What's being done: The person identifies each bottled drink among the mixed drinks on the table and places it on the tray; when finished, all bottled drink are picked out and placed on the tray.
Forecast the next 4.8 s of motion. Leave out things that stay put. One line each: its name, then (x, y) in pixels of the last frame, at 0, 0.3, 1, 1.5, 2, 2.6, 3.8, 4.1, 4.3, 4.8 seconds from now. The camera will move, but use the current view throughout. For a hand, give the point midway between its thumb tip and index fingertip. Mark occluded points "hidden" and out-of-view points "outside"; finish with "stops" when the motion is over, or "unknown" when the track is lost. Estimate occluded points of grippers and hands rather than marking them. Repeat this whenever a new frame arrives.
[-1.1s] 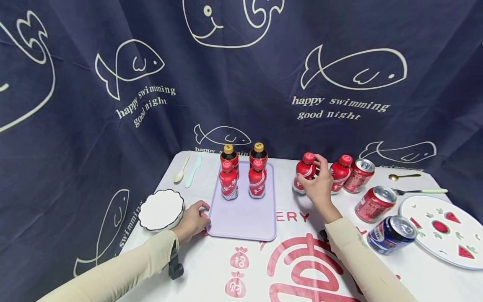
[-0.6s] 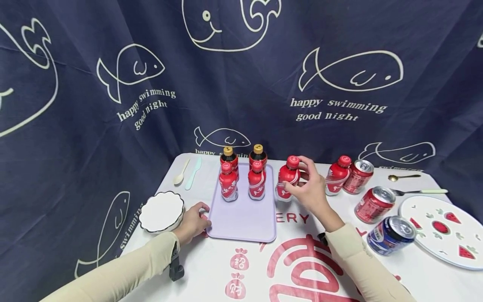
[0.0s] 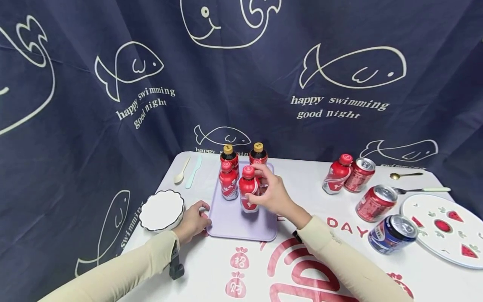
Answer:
red bottle with red cap: (249, 190) (235, 194) (227, 201) stops
red bottle with red cap: (337, 174) (337, 174) (337, 174) (337, 174) (337, 174) (337, 174) (337, 173) (335, 173) (331, 173) (293, 175)
right hand: (253, 182) (238, 186) (229, 194) (229, 195) (245, 196) (330, 164) (348, 165) (346, 164) (342, 162) (302, 167)

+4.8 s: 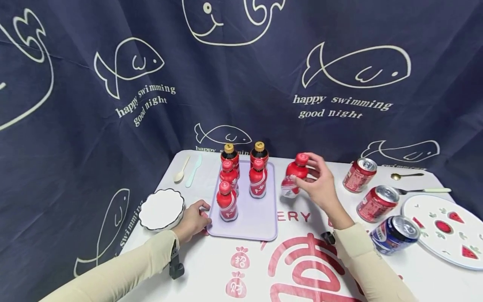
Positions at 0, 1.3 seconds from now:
red bottle with red cap: (295, 175) (258, 204)
right hand: (304, 167) (263, 196)

